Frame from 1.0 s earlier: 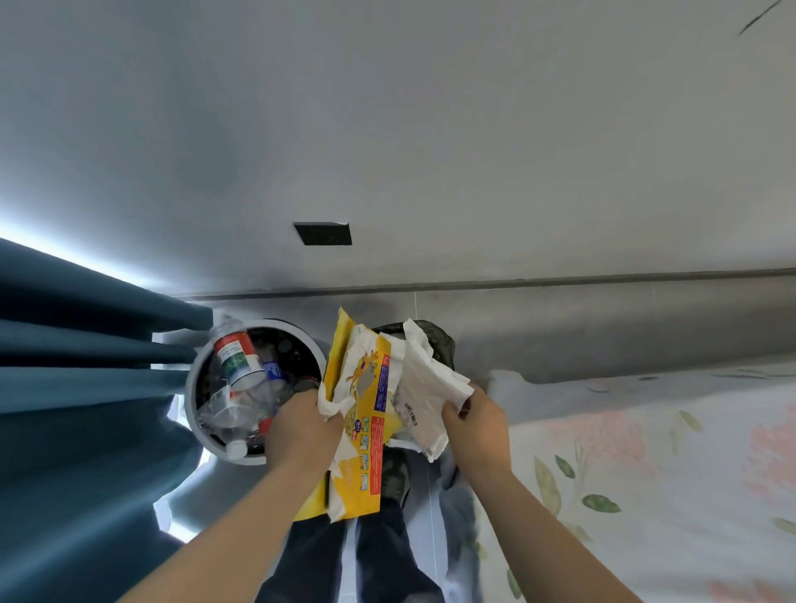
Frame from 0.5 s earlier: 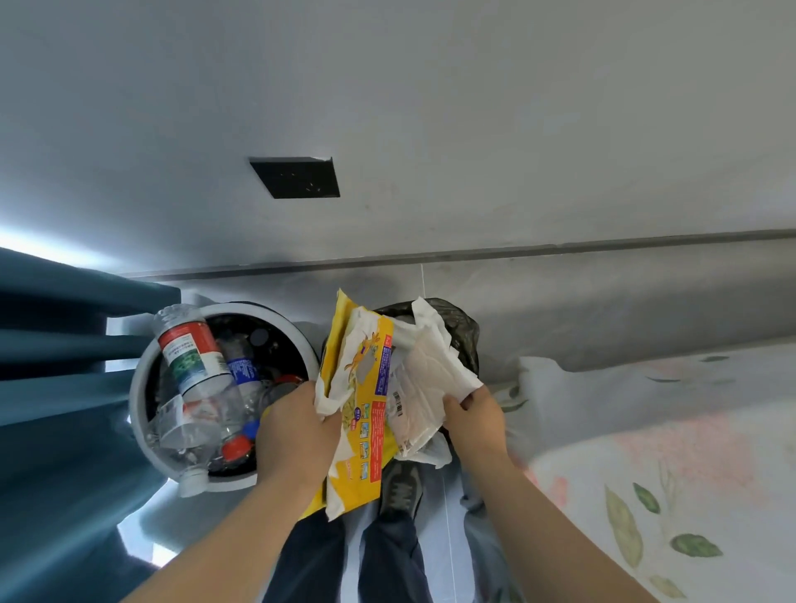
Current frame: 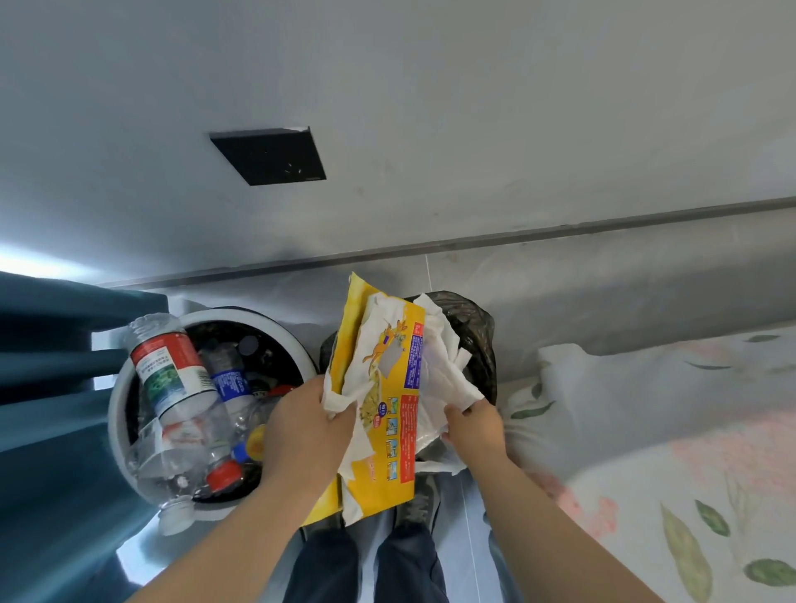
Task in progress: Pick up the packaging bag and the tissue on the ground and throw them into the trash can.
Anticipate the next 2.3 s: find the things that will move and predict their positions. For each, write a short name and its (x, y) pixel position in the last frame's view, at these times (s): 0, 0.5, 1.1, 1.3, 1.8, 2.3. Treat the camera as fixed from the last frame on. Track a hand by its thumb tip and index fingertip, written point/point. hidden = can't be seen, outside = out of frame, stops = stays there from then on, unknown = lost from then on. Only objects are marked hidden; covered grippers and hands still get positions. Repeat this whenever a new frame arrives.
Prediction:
yellow packaging bag with tissue: (377, 400) (406, 411) (404, 400) stops
crumpled white tissue with clear wrapper: (442, 377) (460, 370) stops
left hand: (352, 388)/(353, 387) (364, 398)/(369, 401) (384, 400)/(360, 326) (394, 393)/(385, 334) (378, 399)/(391, 373) (378, 428)/(382, 392)
right hand: (447, 409)/(452, 414) (450, 407)/(472, 360) (414, 420)/(419, 384) (411, 415)/(418, 384) (413, 418)/(419, 384) (426, 423)/(433, 376)

